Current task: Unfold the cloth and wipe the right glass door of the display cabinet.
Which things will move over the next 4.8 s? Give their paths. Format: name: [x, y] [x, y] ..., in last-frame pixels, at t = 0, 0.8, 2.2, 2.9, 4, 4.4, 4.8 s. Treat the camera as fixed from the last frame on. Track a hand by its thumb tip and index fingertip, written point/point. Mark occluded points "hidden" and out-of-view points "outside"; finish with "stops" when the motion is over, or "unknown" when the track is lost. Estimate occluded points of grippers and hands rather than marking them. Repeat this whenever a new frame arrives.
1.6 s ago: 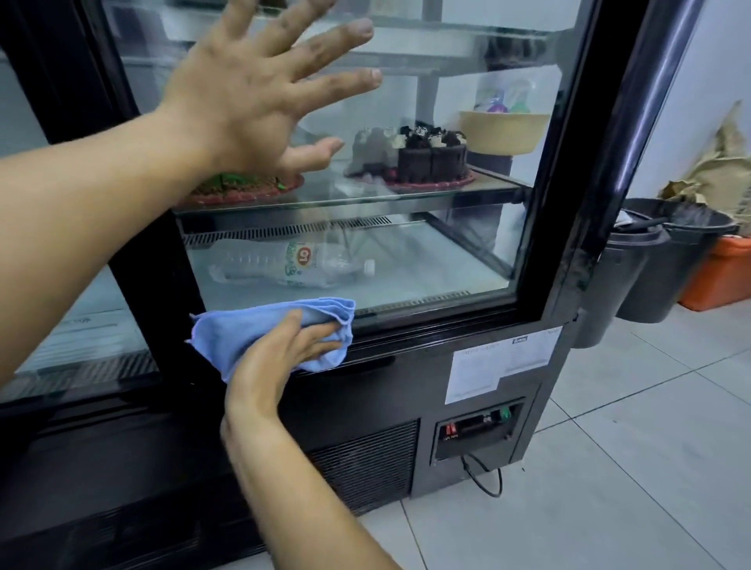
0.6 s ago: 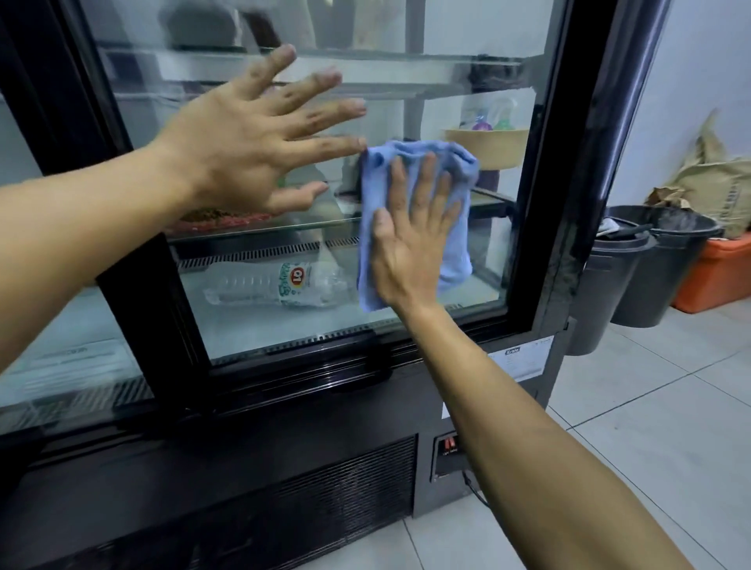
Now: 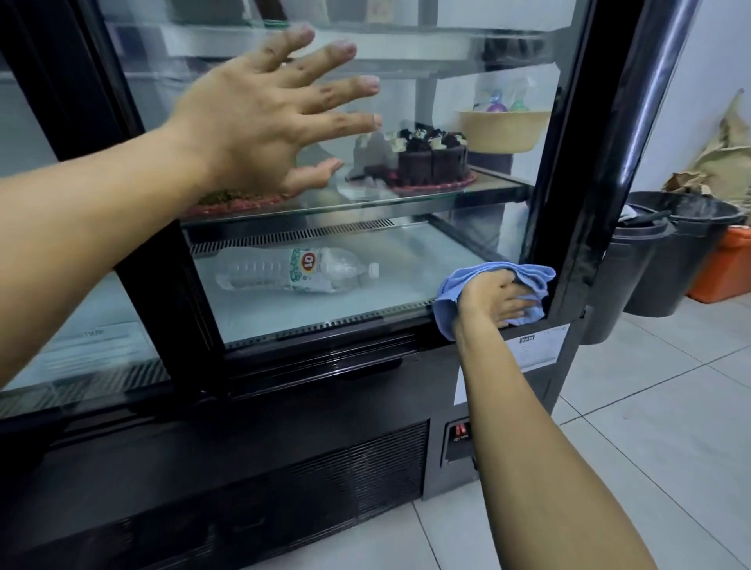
blue cleaning cloth: [493, 296] [337, 324] outside outside outside outside outside
left hand: [338, 150]/[367, 89] [340, 142]/[366, 71] outside outside outside outside outside
right hand: [514, 282]/[534, 292] [309, 341]/[308, 288] outside outside outside outside outside

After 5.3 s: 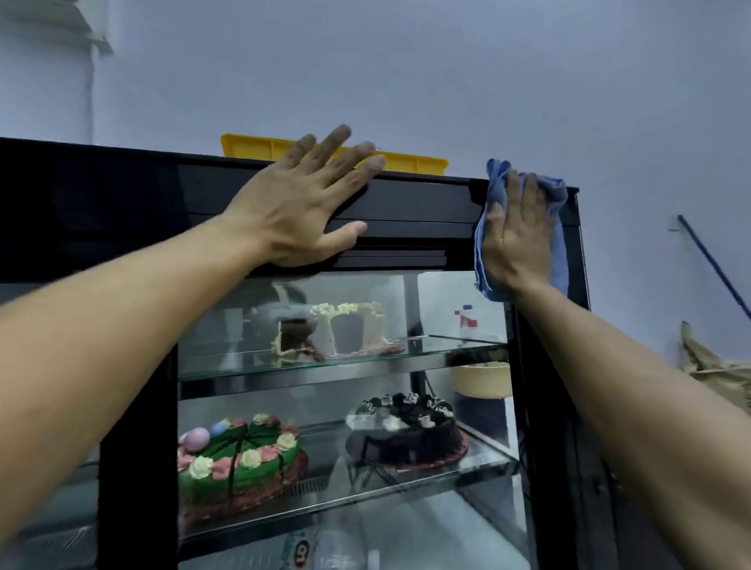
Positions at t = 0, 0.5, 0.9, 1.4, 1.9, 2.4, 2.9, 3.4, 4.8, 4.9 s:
blue cleaning cloth: [522, 229] [490, 218] [519, 242] [537, 226] [491, 247] [561, 281] [575, 406] [562, 293] [575, 379] [580, 411]
left hand: [358, 221]/[369, 153] [373, 234]/[392, 169] [379, 234]/[393, 177] [385, 236]/[394, 180] [438, 240]/[452, 186] [433, 239]/[459, 203] [473, 344]/[483, 291] [476, 358]/[476, 307] stops
right hand: [500, 208]/[520, 177] [461, 191]/[468, 156] [493, 213]/[516, 191] [512, 202]/[523, 171] [467, 220]/[477, 185] [550, 255]/[576, 235] [556, 377]/[582, 356] [550, 262]/[589, 251] [550, 351]/[581, 327] [553, 383]/[585, 357]

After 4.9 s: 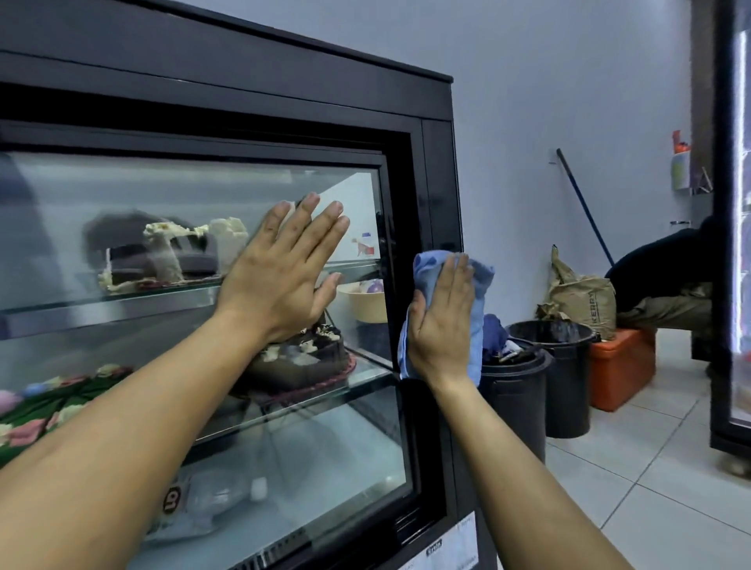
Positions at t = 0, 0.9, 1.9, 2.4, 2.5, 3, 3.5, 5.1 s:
blue cleaning cloth: [446, 315] [438, 328] [439, 409] [451, 457] [452, 504] [431, 338] [442, 516] [395, 122]
left hand: [337, 271]/[339, 211] [339, 271]/[340, 210] [337, 272]/[343, 219] [336, 272]/[343, 220] [338, 273]/[344, 220] [336, 275]/[342, 222] [338, 278]/[343, 223] [119, 27]/outside
right hand: [422, 290]/[454, 264] [424, 292]/[459, 279] [459, 379]/[484, 392] [460, 432]/[480, 424] [468, 476]/[482, 472] [433, 312]/[465, 304] [457, 492]/[485, 493] [426, 91]/[404, 87]

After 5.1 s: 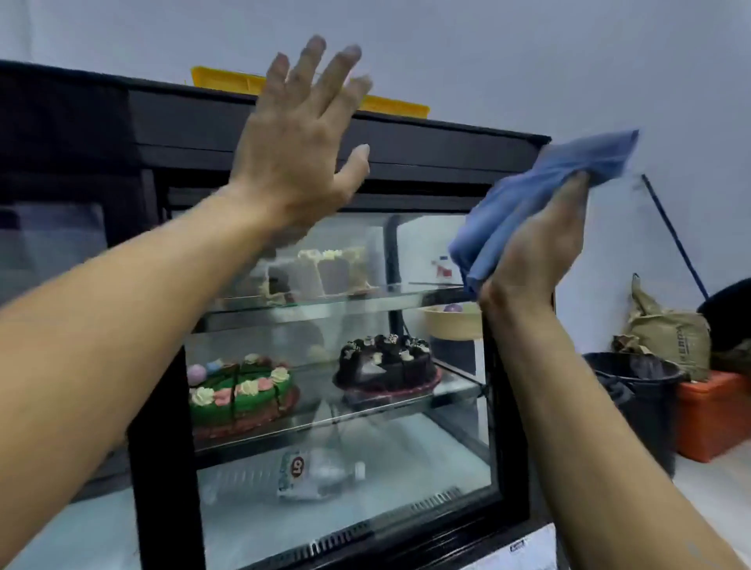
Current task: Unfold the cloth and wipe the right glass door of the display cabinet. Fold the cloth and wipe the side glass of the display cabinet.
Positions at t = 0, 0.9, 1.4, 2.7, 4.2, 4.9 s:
blue cleaning cloth: [528, 200] [361, 161] [358, 142] [352, 110] [363, 101] [364, 135]
left hand: [362, 148]/[356, 77] [240, 75]/[234, 126] [248, 92]/[249, 118] [286, 74]/[267, 112] [311, 89]/[312, 93] [297, 121]/[306, 146]
right hand: [557, 183]/[536, 175] [348, 106]/[355, 128] [349, 116]/[356, 135] [355, 89]/[349, 115] [372, 84]/[360, 100] [370, 124]/[325, 123]

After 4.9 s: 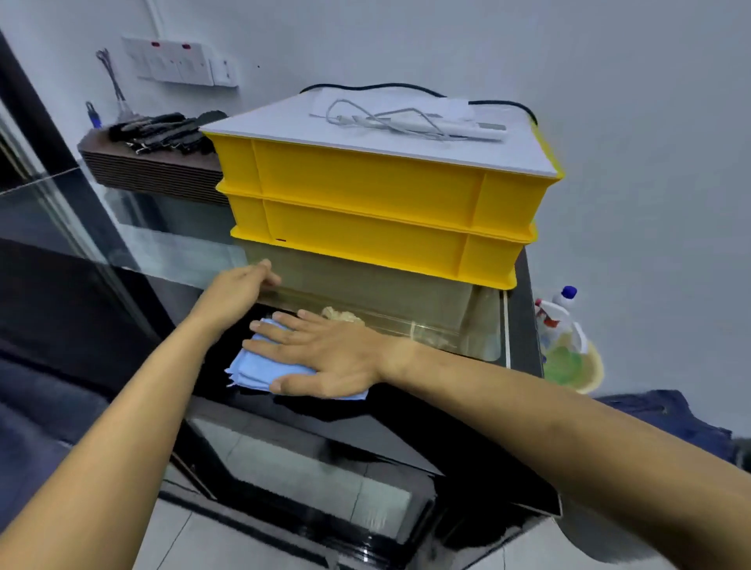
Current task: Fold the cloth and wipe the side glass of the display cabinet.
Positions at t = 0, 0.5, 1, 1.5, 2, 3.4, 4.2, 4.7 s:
blue cleaning cloth: [291, 362] [398, 435] [499, 333] [503, 335] [515, 339] [516, 368] [541, 505] [538, 517]
left hand: [271, 260]/[285, 282] [327, 309]/[318, 307] [440, 354]/[380, 338] [504, 394]/[441, 386] [515, 409]/[458, 416] [483, 478]/[498, 480] [478, 497]/[486, 508] [476, 496]/[484, 508]
right hand: [275, 382]/[252, 338] [400, 472]/[346, 416] [499, 332]/[472, 304] [508, 338]/[476, 308] [533, 359]/[479, 321] [510, 391]/[519, 352] [533, 522]/[544, 519] [522, 523]/[542, 554]

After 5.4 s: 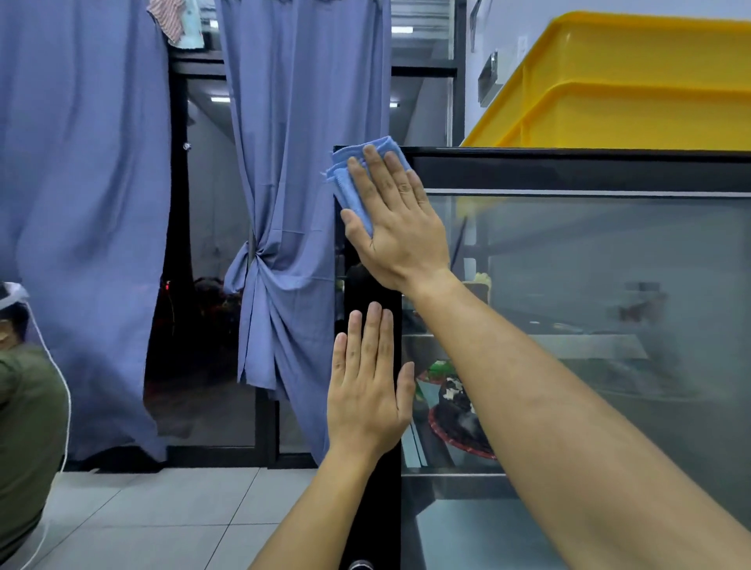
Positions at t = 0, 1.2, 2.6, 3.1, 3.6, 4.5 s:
blue cleaning cloth: [373, 188] [594, 187] [504, 188] [560, 204] [595, 193] [621, 200]
left hand: [400, 360]/[376, 313] [400, 364]/[377, 315] [407, 269]/[378, 216] stops
right hand: [351, 209]/[363, 161] [569, 193]/[597, 157] [494, 208]/[490, 162] [521, 187]/[555, 156] [571, 202]/[580, 157] [592, 182]/[644, 154]

